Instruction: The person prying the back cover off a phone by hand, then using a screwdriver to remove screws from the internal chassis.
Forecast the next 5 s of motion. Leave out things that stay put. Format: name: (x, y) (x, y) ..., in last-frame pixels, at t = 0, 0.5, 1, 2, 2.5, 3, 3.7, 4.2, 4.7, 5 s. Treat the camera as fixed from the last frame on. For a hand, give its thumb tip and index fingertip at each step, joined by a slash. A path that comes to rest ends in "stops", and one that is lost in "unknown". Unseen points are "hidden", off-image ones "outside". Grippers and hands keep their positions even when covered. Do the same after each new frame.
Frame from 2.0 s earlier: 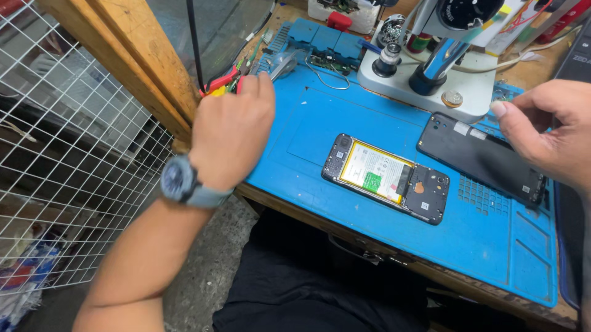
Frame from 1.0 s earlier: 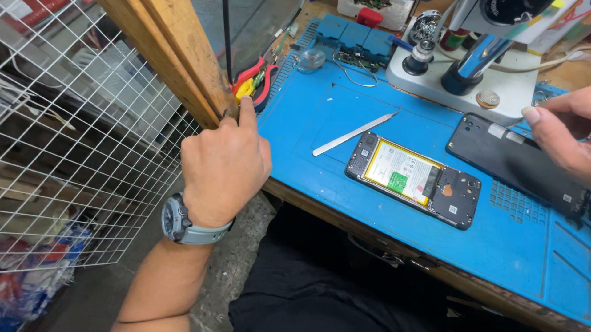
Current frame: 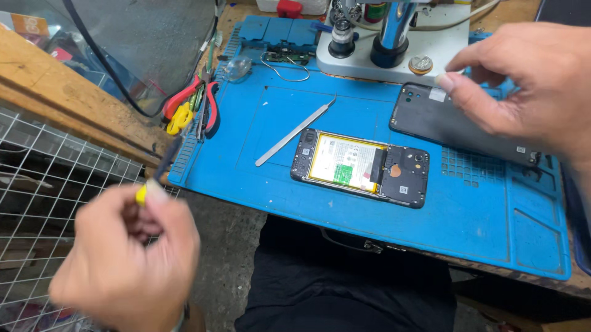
curved metal tweezers: (296, 132) (296, 132) (296, 132) (296, 132) (296, 132) (296, 132) hidden hidden (329, 119) (330, 125)
black screwdriver with yellow cap: (159, 172) (383, 158) (445, 83) (441, 97) (433, 104) (423, 113) (423, 105) (429, 115) stops
black phone back cover: (464, 125) (464, 125) (464, 125) (464, 125) (464, 125) (464, 125) (427, 97) (409, 98) (406, 101) (406, 101)
left hand: (169, 183)/(152, 191) (464, 236)/(449, 205) (365, 294)/(377, 277) (372, 151)/(356, 112) unknown
right hand: (436, 78)/(452, 62) (394, 151)/(368, 124) (427, 86)/(426, 66) (432, 105)/(464, 55) (423, 112)/(446, 60) (411, 128)/(427, 76) (430, 95)/(435, 57) (438, 113)/(443, 74) (430, 113)/(438, 70) (440, 107)/(447, 60)

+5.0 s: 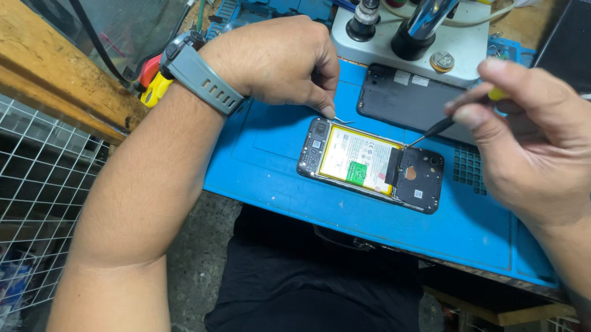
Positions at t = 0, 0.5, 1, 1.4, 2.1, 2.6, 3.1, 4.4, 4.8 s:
curved metal tweezers: (338, 120) (313, 99) (308, 98) (302, 97) stops
black screwdriver with yellow cap: (449, 122) (448, 116) (448, 118) (448, 120) (499, 105) (465, 124) (463, 127) (462, 122) (461, 128)
left hand: (329, 116)/(324, 101) (296, 96)/(294, 90) (367, 104)/(372, 85) (409, 157)/(406, 144) (415, 118)/(410, 109) (412, 115)/(415, 107) (414, 123)/(414, 116) (422, 164)/(419, 152) (422, 164)/(418, 153)
right hand: (463, 119)/(485, 70) (452, 123)/(477, 71) (451, 125)/(473, 73) (453, 119)/(482, 63) (499, 116)/(541, 70) (461, 119)/(487, 75) (447, 128)/(473, 94) (473, 115)/(483, 76) (469, 118)/(478, 76)

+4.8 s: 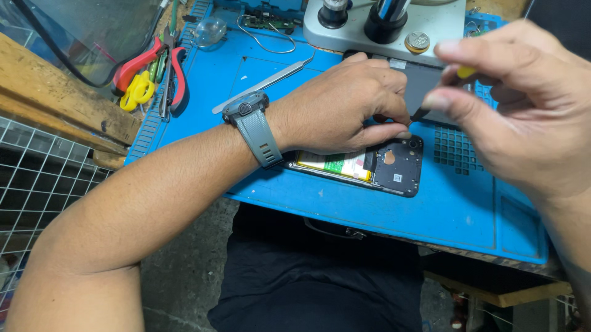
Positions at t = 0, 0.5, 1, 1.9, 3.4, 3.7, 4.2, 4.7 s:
black screwdriver with yellow cap: (434, 101) (435, 99) (460, 82) (467, 108) (466, 102) (462, 106) (458, 111) (463, 97)
left hand: (404, 141)/(400, 132) (405, 140)/(399, 129) (408, 134)/(398, 123) (394, 92)/(403, 85) (430, 145)/(428, 132) (427, 146)/(426, 136) (432, 143)/(424, 133) (439, 137)/(422, 127)
right hand: (442, 90)/(444, 45) (435, 97)/(445, 36) (466, 79)/(489, 30) (469, 99)/(497, 52) (477, 98)/(490, 57) (471, 104)/(485, 55) (474, 99)/(494, 57) (470, 99)/(496, 41)

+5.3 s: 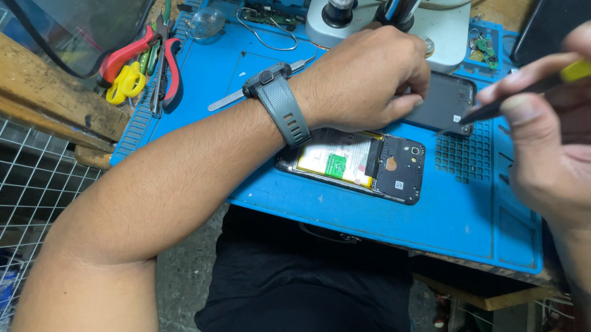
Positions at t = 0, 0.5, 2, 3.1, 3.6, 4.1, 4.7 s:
black screwdriver with yellow cap: (506, 103) (466, 139) (454, 137) (463, 137) (494, 114) (457, 139) (453, 143)
left hand: (417, 101)/(412, 97) (413, 95)/(416, 90) (416, 174)/(419, 157) (423, 175)/(418, 162) (422, 159)/(412, 147) (410, 90)/(424, 76) (414, 103)/(426, 92)
right hand: (489, 115)/(519, 72) (471, 133)/(497, 89) (473, 140)/(469, 98) (473, 137)/(479, 89) (522, 104)/(557, 52) (470, 132)/(488, 84) (445, 145)/(468, 106)

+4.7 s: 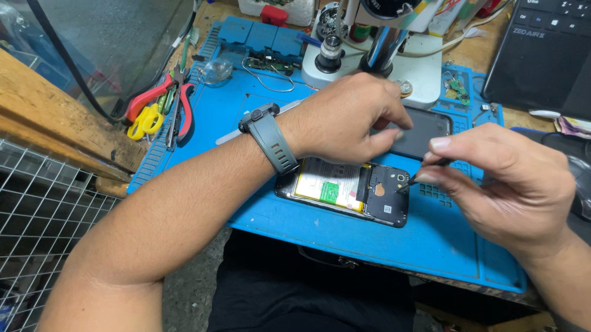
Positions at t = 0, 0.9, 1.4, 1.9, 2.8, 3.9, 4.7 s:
black screwdriver with yellow cap: (428, 172) (428, 173) (429, 174) (445, 167) (433, 172) (436, 166) (414, 173)
left hand: (395, 138)/(405, 129) (394, 203)/(399, 190) (403, 200)/(405, 188) (393, 197)/(399, 182) (387, 183)/(400, 177) (404, 197)/(402, 187) (398, 138)/(401, 129)
right hand: (422, 174)/(436, 142) (433, 175)/(438, 135) (440, 171)/(445, 133) (458, 163)/(469, 120) (444, 171)/(451, 132) (449, 169)/(457, 121) (423, 174)/(439, 133)

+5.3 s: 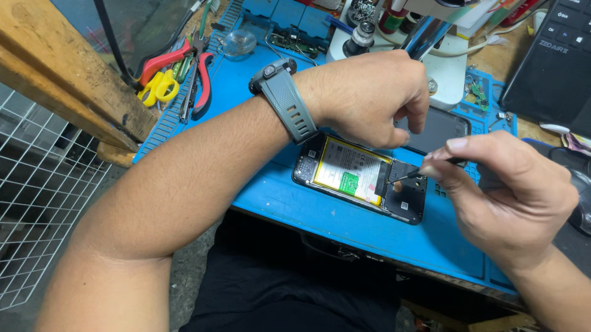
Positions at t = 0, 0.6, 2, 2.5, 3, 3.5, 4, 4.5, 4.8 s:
black screwdriver with yellow cap: (422, 172) (435, 169) (444, 162) (493, 154) (427, 196) (410, 204) (416, 196) (422, 195) (428, 196)
left hand: (399, 133)/(411, 128) (383, 163)/(400, 160) (397, 187)/(395, 179) (401, 170)/(398, 161) (414, 130)/(419, 124) (407, 147)/(422, 138) (373, 187)/(385, 174) (377, 213)/(387, 201) (380, 218)/(386, 206)
right hand: (428, 168)/(449, 143) (449, 170)/(470, 130) (453, 171)/(482, 131) (498, 158)/(530, 131) (439, 198)/(463, 156) (426, 211)/(438, 188) (429, 211)/(438, 180) (441, 200)/(450, 158) (435, 205)/(455, 168)

